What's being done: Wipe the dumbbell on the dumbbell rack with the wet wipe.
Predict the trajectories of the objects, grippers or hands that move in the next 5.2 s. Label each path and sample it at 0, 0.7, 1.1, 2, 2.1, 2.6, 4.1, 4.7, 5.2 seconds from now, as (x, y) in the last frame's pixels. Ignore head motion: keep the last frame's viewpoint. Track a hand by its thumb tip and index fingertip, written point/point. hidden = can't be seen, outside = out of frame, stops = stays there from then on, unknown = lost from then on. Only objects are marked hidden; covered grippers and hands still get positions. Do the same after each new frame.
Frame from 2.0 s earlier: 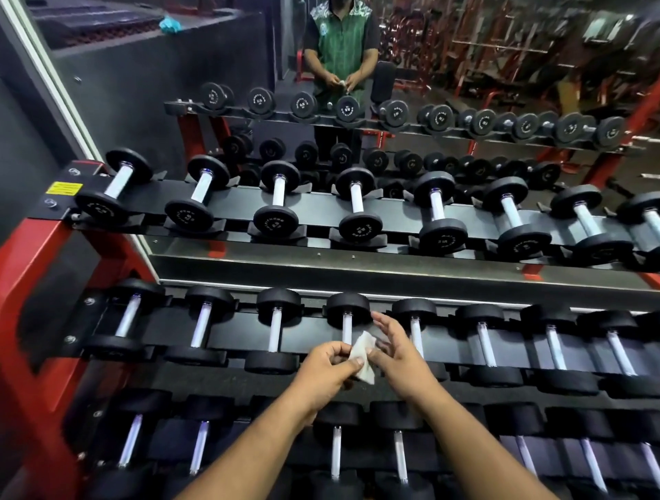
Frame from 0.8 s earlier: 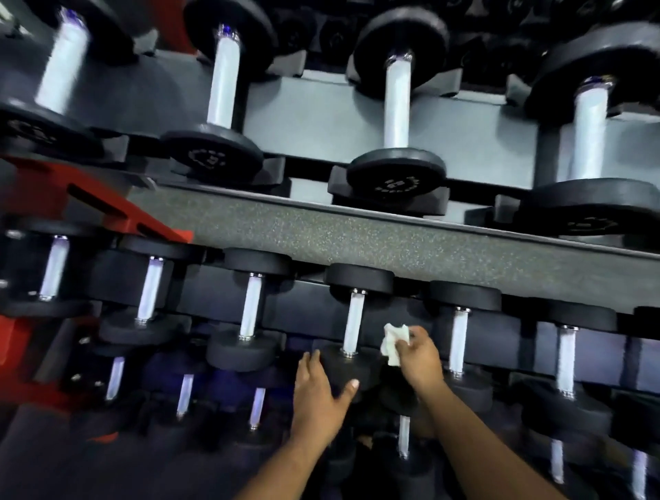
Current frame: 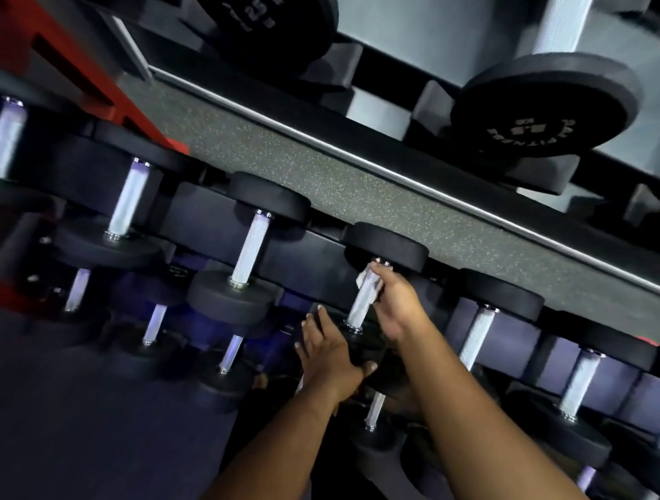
white wet wipe: (368, 281) (366, 290) (369, 287) (367, 279) (365, 282) (356, 288) (351, 300) (355, 298) (356, 296)
right hand: (367, 270)/(367, 272) (358, 268)/(358, 274) (357, 270)/(356, 276) (362, 268)/(363, 272) (359, 273)/(361, 272) (355, 278)/(357, 283) (368, 328)/(346, 310) (386, 331)/(357, 308) (356, 304)/(357, 293)

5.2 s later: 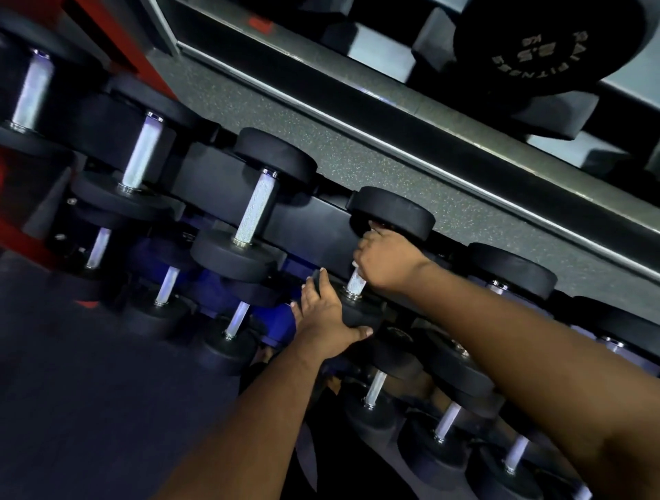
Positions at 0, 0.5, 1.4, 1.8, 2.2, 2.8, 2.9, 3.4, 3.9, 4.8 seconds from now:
white wet wipe: (357, 263) (375, 283) (363, 248) (376, 251) (372, 254) (363, 244) (358, 251) (366, 279) (363, 241) (347, 277)
right hand: (356, 269)/(359, 261) (385, 292)/(372, 283) (361, 238)/(362, 239) (360, 251)/(367, 247) (357, 261)/(360, 255) (360, 235)/(360, 235) (353, 248)/(354, 245) (351, 280)/(354, 280) (365, 230)/(360, 234) (366, 299)/(346, 281)

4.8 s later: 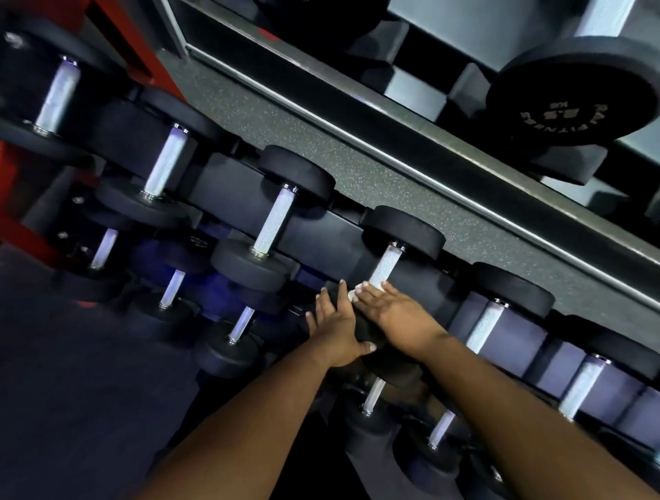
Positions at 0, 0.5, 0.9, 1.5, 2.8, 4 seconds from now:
white wet wipe: (360, 291) (337, 283) (288, 230) (258, 237) (284, 202) (270, 202)
left hand: (374, 345)/(338, 280) (310, 338)/(293, 280) (265, 285)/(218, 233) (263, 284)/(220, 227) (262, 284)/(225, 229) (263, 287)/(227, 229)
right hand: (378, 313)/(358, 294) (347, 290)/(336, 268) (285, 230)/(291, 223) (242, 241)/(245, 243) (257, 200)/(274, 205) (264, 196)/(264, 199)

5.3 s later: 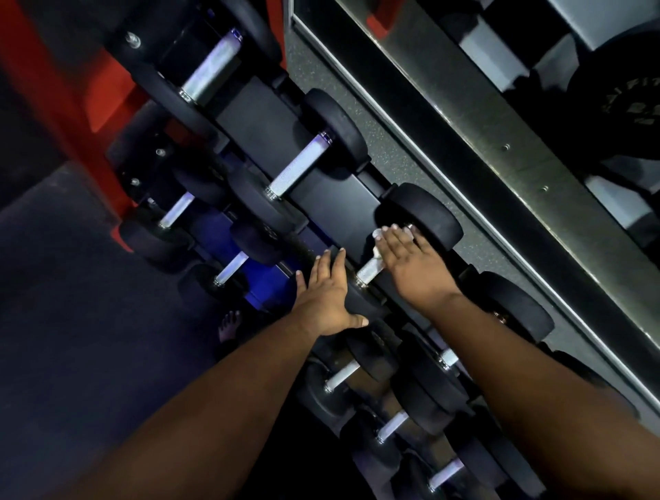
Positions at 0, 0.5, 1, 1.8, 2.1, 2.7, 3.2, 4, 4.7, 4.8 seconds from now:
white wet wipe: (383, 238) (368, 260) (368, 263) (389, 290) (375, 261) (388, 241) (373, 262) (384, 247) (383, 231) (383, 240)
right hand: (398, 264)/(379, 233) (405, 280)/(380, 251) (398, 300)/(371, 272) (404, 297)/(389, 287) (389, 257)/(388, 250) (393, 224)/(391, 226) (365, 258)/(366, 255) (384, 240)/(378, 238) (396, 261)/(382, 239) (392, 275)/(378, 255)

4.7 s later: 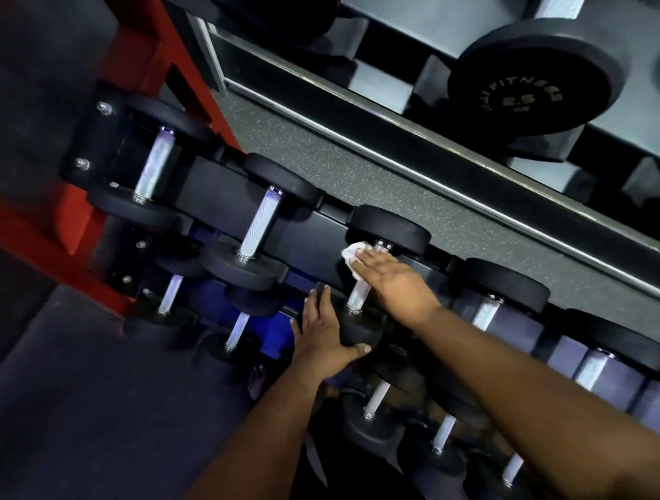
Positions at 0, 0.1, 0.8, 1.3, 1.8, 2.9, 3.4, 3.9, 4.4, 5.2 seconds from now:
white wet wipe: (355, 257) (360, 264) (374, 309) (360, 288) (364, 258) (361, 356) outside outside outside (41, 478)
left hand: (369, 346)/(321, 284) (369, 346)/(321, 284) (368, 345)/(321, 283) (369, 344)/(321, 283) (368, 345)/(320, 283) (338, 376)/(329, 349) (268, 497)/(267, 479) outside outside (42, 445)/(41, 428)
right hand: (376, 281)/(358, 263) (379, 294)/(361, 278) (389, 324)/(369, 314) (352, 296)/(348, 283) (365, 255)/(359, 255) (372, 376)/(361, 353) outside/(291, 474) outside outside (15, 491)/(6, 452)

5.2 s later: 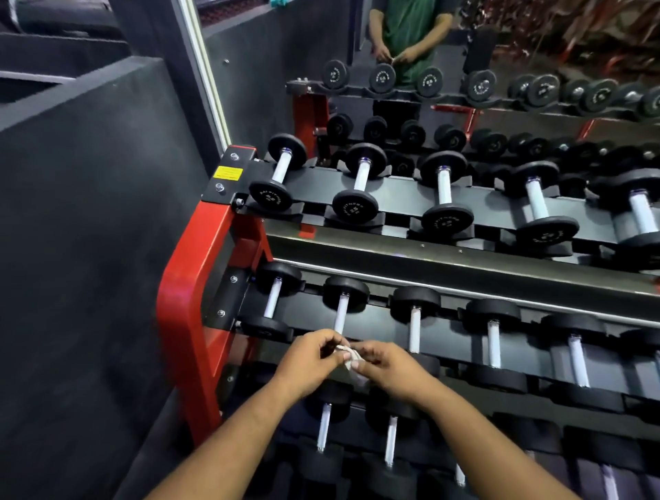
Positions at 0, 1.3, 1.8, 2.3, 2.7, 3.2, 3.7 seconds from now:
white wet wipe: (354, 363) (348, 311) (343, 307) (341, 307) (335, 313) (342, 305) (337, 307)
left hand: (348, 355)/(347, 348) (352, 343)/(309, 328) stops
right hand: (351, 364)/(343, 352) (348, 317)/(342, 308) (337, 300)/(338, 302) (332, 300)/(335, 303) (329, 303)/(331, 303) (332, 311)/(334, 309) (333, 302)/(333, 306)

